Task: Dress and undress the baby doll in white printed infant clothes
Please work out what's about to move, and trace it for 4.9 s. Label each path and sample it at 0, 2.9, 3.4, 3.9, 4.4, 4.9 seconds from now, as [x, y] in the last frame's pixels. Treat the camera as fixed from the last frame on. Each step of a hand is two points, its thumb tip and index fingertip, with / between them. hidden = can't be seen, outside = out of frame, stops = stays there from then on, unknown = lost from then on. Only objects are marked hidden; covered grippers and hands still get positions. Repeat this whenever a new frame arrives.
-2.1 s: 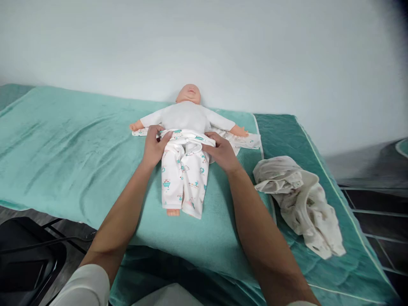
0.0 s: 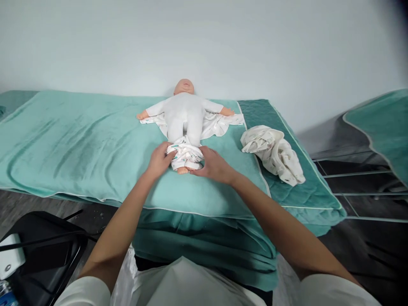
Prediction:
baby doll: [185, 112] [186, 117] [147, 101] [110, 110] stops
white baby pants with teal print: [186, 156] [151, 161] [151, 161] [151, 161] [150, 165] [170, 142]
white baby shirt with teal print: [215, 124] [215, 124] [215, 124] [215, 124] [190, 129] [205, 123]
left hand: [175, 150]/[174, 148] [180, 120]/[180, 124] [136, 98]/[141, 108] [101, 115]/[109, 125] [153, 143]/[147, 141] [179, 112]/[181, 106]
right hand: [189, 174]/[193, 154] [183, 98]/[195, 93] [152, 84]/[158, 89] [117, 94]/[124, 91] [182, 115]/[185, 115] [192, 116]/[189, 115]

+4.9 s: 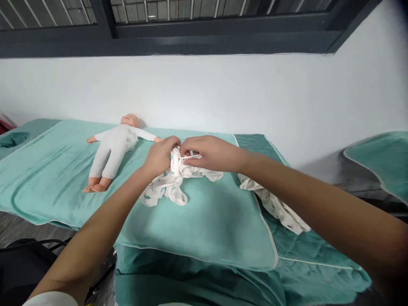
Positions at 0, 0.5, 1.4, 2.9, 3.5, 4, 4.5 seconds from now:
white baby pants with teal print: [164, 185] [176, 175] outside hidden hidden hidden hidden
white baby shirt with teal print: [198, 168] [179, 160] outside hidden hidden hidden hidden
cream baby wrap shirt: [254, 183] [254, 183] [254, 183] [254, 183] [254, 183] [254, 183] [226, 159]
cream baby pants with pastel print: [284, 211] [284, 211] [284, 211] [284, 211] [284, 211] [284, 211] [242, 173]
left hand: [177, 152]/[179, 147] [171, 160]/[172, 142] outside unknown
right hand: [186, 161]/[184, 159] [178, 169]/[173, 166] [160, 196]/[159, 195] unknown

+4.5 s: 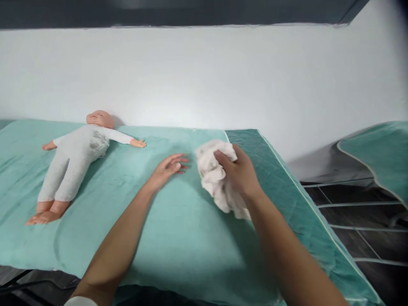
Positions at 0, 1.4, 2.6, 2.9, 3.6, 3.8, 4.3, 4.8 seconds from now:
cream baby wrap shirt: [214, 168] [168, 160] [166, 164] [176, 167] [177, 167] [178, 168] [129, 173] [168, 181]
cream baby pants with pastel print: [233, 197] [191, 174] [222, 148] [233, 152] [268, 189] [259, 192] [294, 243] [294, 243]
left hand: [181, 164]/[183, 156] [151, 149]/[158, 148] [134, 151]/[127, 149] [168, 162]/[163, 155] [135, 148]/[137, 154] [133, 152]/[138, 160] [77, 107]/[91, 140] [114, 149]/[103, 121]
right hand: [216, 151]/[217, 153] [190, 152]/[193, 152] [237, 137]/[213, 133] [236, 145]/[236, 133] [260, 190]/[261, 172] [247, 194]/[258, 173] [153, 173]/[158, 176] [209, 138]/[190, 131]

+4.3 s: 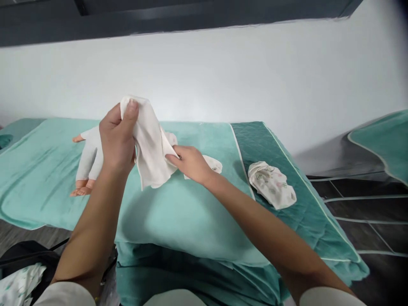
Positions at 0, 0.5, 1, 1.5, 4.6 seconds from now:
cream baby wrap shirt: [154, 149] [183, 153] [206, 174] [200, 166] [189, 166]
left hand: [130, 99]/[132, 123] [146, 130]/[140, 110] [188, 149]/[188, 150] [150, 141]/[150, 139] [170, 154]/[172, 146]
right hand: [169, 154]/[172, 157] [213, 121]/[200, 117] [243, 137]/[222, 141] [260, 147]/[242, 145] [199, 143]/[201, 124]

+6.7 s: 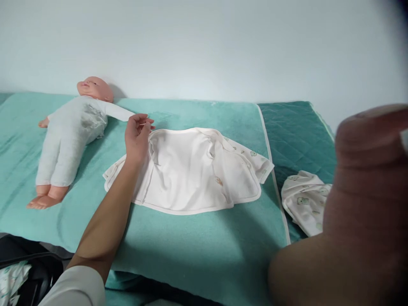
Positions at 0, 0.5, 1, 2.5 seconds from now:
cream baby wrap shirt: [188, 170] [184, 172] [186, 172] [181, 175]
left hand: [149, 123]/[147, 118] [154, 138]/[153, 136] [145, 139]/[142, 137] [118, 166]/[116, 165]

